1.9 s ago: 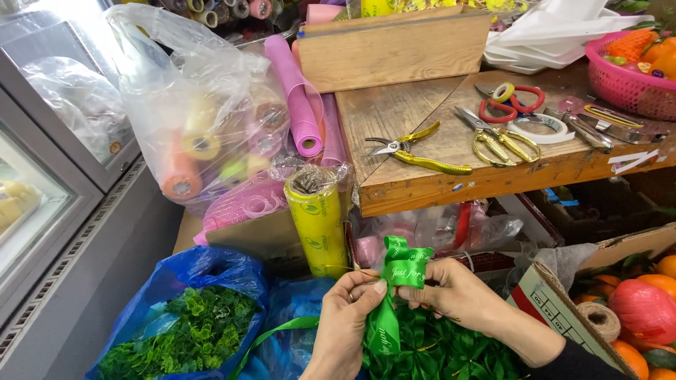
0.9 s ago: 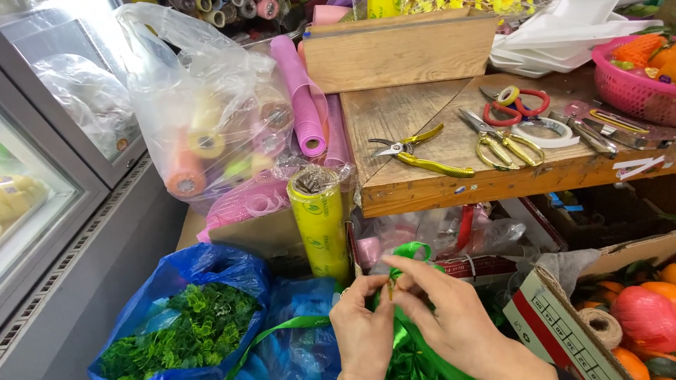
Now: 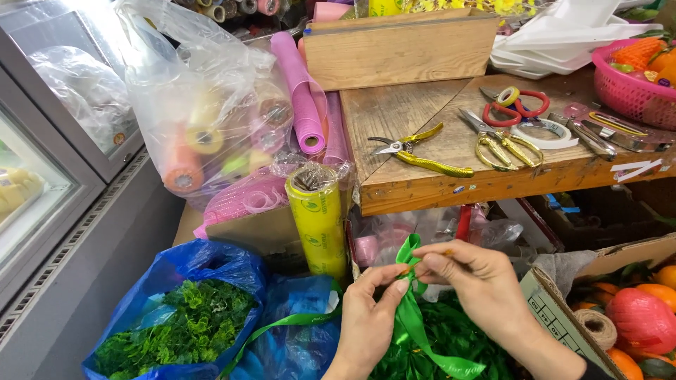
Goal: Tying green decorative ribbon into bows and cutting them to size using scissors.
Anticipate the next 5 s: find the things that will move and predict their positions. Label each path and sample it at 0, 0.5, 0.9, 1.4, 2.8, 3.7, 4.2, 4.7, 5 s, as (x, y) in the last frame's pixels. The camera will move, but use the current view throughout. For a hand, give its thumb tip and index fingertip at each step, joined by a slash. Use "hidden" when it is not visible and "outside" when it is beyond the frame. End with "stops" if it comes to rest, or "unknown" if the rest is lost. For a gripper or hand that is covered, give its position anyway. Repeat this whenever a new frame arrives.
green ribbon bow: (409, 281) (404, 277) (401, 280) (404, 289) (407, 267) (419, 282) (415, 273) (408, 272) (419, 280)
gold twist tie: (431, 261) (432, 260) (429, 256) (428, 261) (405, 263) (429, 278) (422, 279) (408, 275) (413, 281)
left hand: (405, 282)/(409, 268) (396, 268)/(397, 256) (394, 271)/(398, 259) (401, 275)/(403, 264) (399, 269)/(399, 264) (415, 279)/(414, 276) (407, 277)/(407, 272) (398, 277)/(399, 275) (411, 286)/(411, 282)
right hand: (428, 260)/(416, 254) (447, 261)/(433, 254) (423, 279)/(417, 276) (422, 283)/(421, 287) (448, 250)/(452, 235) (432, 274)/(429, 268) (422, 284)/(420, 269) (440, 257)/(446, 273) (419, 283)/(421, 278)

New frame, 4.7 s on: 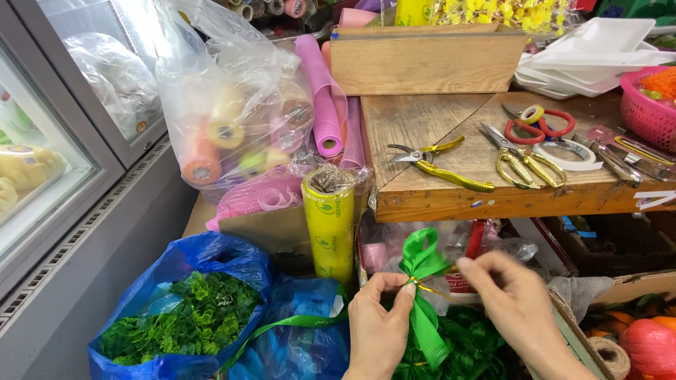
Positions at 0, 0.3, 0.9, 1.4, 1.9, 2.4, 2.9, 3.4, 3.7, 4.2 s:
green ribbon bow: (421, 283) (432, 292) (418, 282) (382, 266) (403, 267) (453, 279) (441, 294) (437, 296) (440, 301) (435, 304)
gold twist tie: (421, 286) (426, 293) (409, 279) (389, 257) (399, 263) hidden hidden hidden hidden (440, 296)
left hand: (411, 287)/(412, 285) (423, 297)/(423, 293) (399, 286)/(404, 283) (370, 264)/(371, 263) (400, 272)/(394, 265) (442, 291)/(410, 276) (425, 281)/(406, 265) (424, 278)/(405, 280) (426, 280)/(415, 267) (426, 280)/(413, 267)
right hand: (455, 271)/(460, 288) (432, 295)/(434, 290) (432, 293)/(435, 292) (474, 164)/(480, 164) (435, 282)/(424, 272) (457, 269)/(447, 265) (457, 271)/(459, 273) (438, 291)/(447, 279) (450, 275)/(450, 278) (459, 271)/(459, 274)

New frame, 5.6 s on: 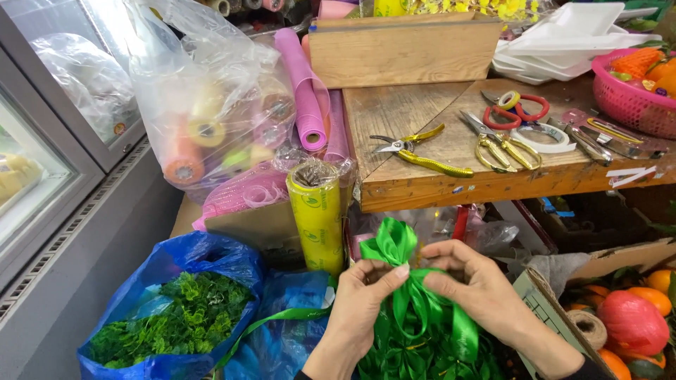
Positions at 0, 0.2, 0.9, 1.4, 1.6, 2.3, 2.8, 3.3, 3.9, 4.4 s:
green ribbon bow: (410, 279) (407, 276) (425, 272) (428, 278) (435, 274) (473, 257) (447, 287) (453, 265) (478, 255) (464, 263)
gold twist tie: hidden hidden (444, 264) (444, 263) (458, 252) (497, 228) (474, 248) (477, 239) (496, 229) hidden
left hand: (408, 269)/(395, 271) (407, 271)/(392, 276) (422, 278)/(420, 268) (417, 274)/(419, 277) (418, 280)/(424, 277) (364, 292)/(373, 262) (391, 258)/(411, 270) (405, 276)/(399, 258) (436, 310)/(443, 305) (425, 314)/(409, 299)
right hand: (427, 277)/(420, 261) (420, 283)/(417, 278) (434, 266)/(427, 267) (439, 258)/(430, 254) (449, 252)/(443, 252) (483, 235)/(477, 233) (459, 262)/(455, 268) (463, 248)/(459, 251) (484, 234)/(477, 237) (483, 229)/(481, 238)

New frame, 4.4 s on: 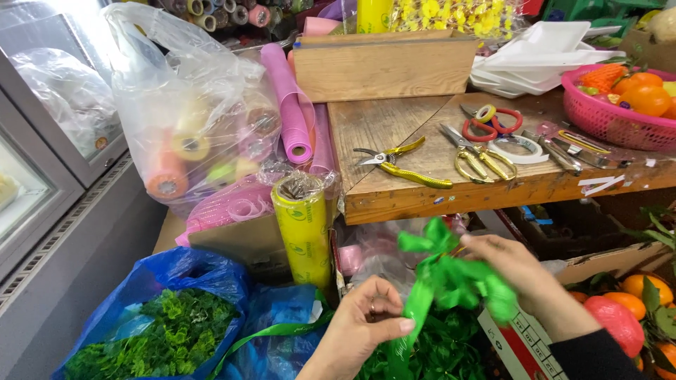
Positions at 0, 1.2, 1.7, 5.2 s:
green ribbon bow: (449, 270) (300, 262) (321, 273) (323, 252)
gold-handled scissors: (476, 154) (500, 212) (393, 305) hidden
left hand: (412, 323)/(396, 308) (291, 246)/(284, 201) (332, 274)/(319, 224) (311, 249)/(307, 226)
right hand: (466, 236)/(465, 245) (475, 251)/(467, 227) (426, 326)/(394, 324) unknown

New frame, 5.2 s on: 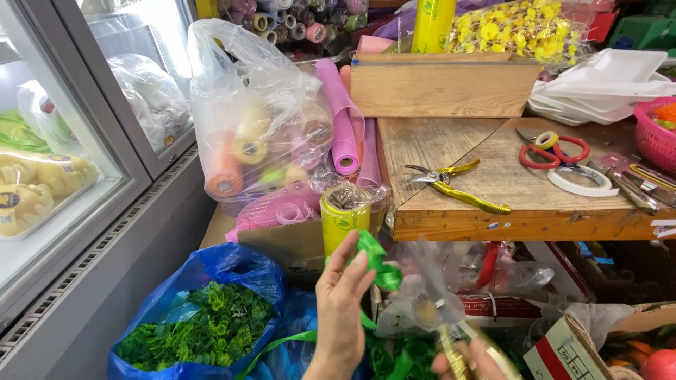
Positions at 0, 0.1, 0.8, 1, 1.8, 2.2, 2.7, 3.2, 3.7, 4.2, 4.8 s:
green ribbon bow: (377, 266) (358, 283) hidden hidden hidden hidden hidden hidden hidden hidden hidden
gold-handled scissors: hidden (506, 294) (541, 182) stops
length of green printed ribbon: hidden hidden outside outside (462, 238) (563, 277) (589, 199) (605, 292) (452, 303) (487, 314) (472, 309)
white ribbon spool: hidden hidden outside outside outside (439, 360) outside (472, 363) outside stops
left hand: (368, 261)/(362, 238) (390, 272)/(399, 267) (410, 300)/(406, 286) (383, 292)/(381, 280) (353, 271)/(353, 260) (420, 270)/(425, 264) (468, 286)/(467, 283) (428, 265)/(432, 261) (419, 277)/(429, 299) (456, 316)/(448, 293) (452, 301)/(459, 292)

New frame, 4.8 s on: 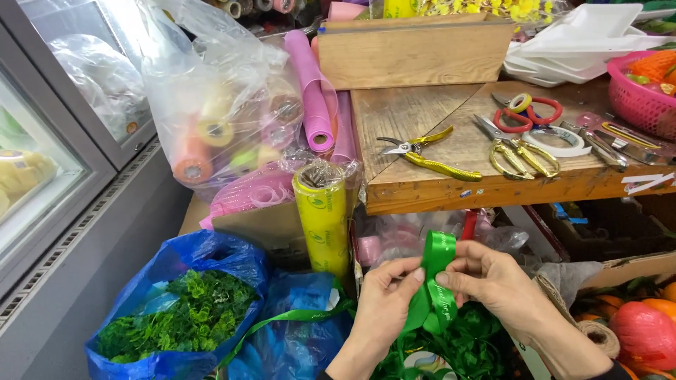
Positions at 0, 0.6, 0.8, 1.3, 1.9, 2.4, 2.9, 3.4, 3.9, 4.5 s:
length of green printed ribbon: (437, 279) (434, 282) (399, 265) (348, 245) (363, 254) (410, 277) (412, 279) (418, 286) (421, 284) (415, 275)
thin metal clip: hidden hidden hidden hidden hidden (439, 275) (427, 277) (418, 286) (422, 280) (426, 274)
left hand: (423, 272)/(430, 263) (440, 285)/(423, 291) (408, 265)/(395, 273) (361, 243)/(351, 248) (372, 249)/(365, 250) (418, 277)/(415, 279) (421, 281)/(419, 280) (417, 282)/(422, 276) (417, 284)/(423, 276) (416, 278)/(418, 261)
right hand: (437, 276)/(435, 258) (440, 265)/(446, 269) (466, 232)/(463, 233) (451, 163)/(461, 164) (467, 225)/(461, 222) (452, 275)/(444, 277) (448, 281)/(442, 278) (431, 295)/(425, 285) (428, 294)/(422, 290) (441, 278)/(435, 279)

